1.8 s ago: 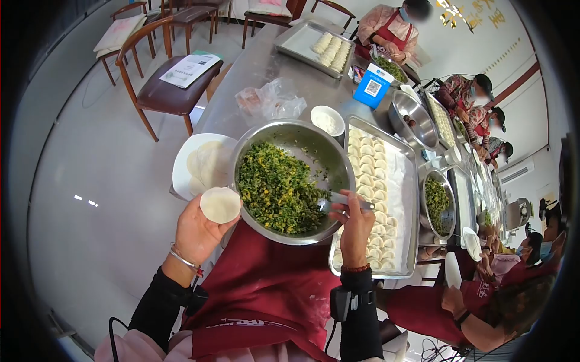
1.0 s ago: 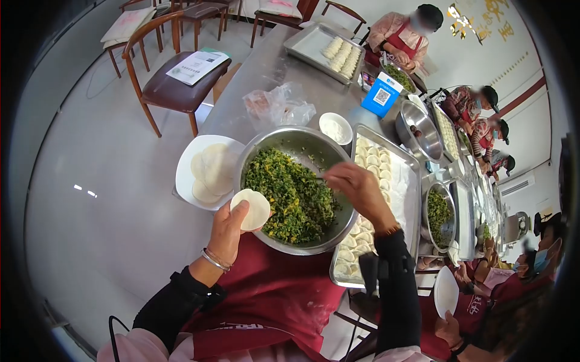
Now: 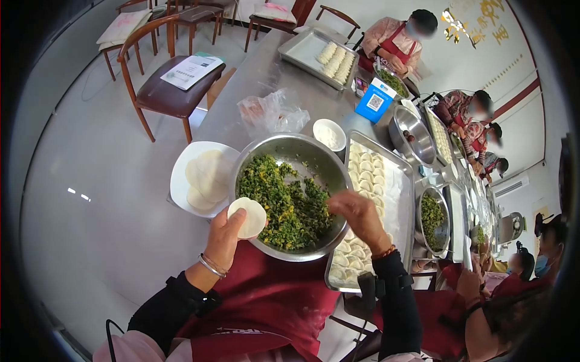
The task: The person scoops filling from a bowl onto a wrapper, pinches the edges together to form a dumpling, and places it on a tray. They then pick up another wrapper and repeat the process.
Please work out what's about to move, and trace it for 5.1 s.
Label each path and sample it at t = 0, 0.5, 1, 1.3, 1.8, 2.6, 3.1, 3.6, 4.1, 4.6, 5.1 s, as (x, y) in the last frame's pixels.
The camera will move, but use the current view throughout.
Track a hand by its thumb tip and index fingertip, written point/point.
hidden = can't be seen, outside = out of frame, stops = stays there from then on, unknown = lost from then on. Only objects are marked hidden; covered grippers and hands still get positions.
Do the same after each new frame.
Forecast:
flat metal filling spatula: (328, 205) (285, 186) (263, 169) (318, 193) (319, 186) (297, 212) (337, 193) (323, 201) (294, 227) (315, 193) (279, 228)
right hand: (333, 208)/(330, 202) (293, 195)/(290, 191) (276, 183)/(270, 177) (330, 197)/(326, 193) (328, 187)/(323, 185) (307, 206)/(299, 203) (347, 187)/(340, 186) (340, 200)/(331, 200) (300, 228)/(293, 222) (323, 187)/(320, 186) (289, 217)/(284, 215)

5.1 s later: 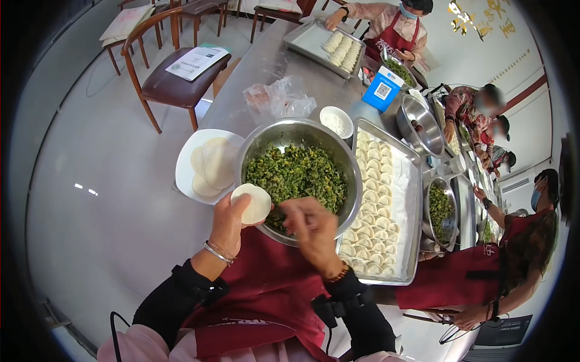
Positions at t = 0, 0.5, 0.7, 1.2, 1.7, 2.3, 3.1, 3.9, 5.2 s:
flat metal filling spatula: (285, 214) (333, 185) (336, 164) (338, 176) (336, 183) (331, 150) (340, 195) (322, 169) (328, 186)
right hand: (294, 202)/(290, 201) (341, 182)/(335, 181) (346, 162)/(342, 161) (345, 172)/(340, 171) (349, 179)/(340, 179) (340, 147)/(336, 149) (346, 190)/(342, 194) (327, 163)/(325, 168) (332, 187)/(328, 186)

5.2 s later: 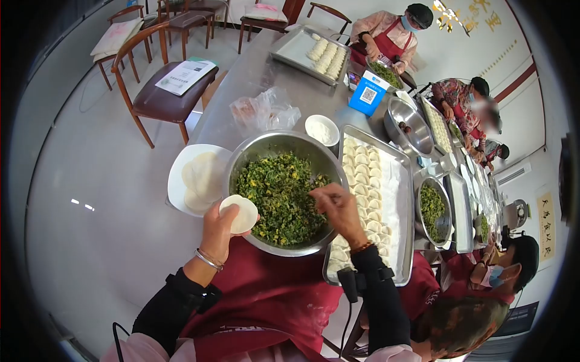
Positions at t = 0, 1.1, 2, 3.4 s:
flat metal filling spatula: (314, 195) (324, 176) (323, 217) (327, 191)
right hand: (317, 195)/(313, 194) (334, 181)/(332, 179) (355, 223)/(342, 217) (338, 182)/(332, 188)

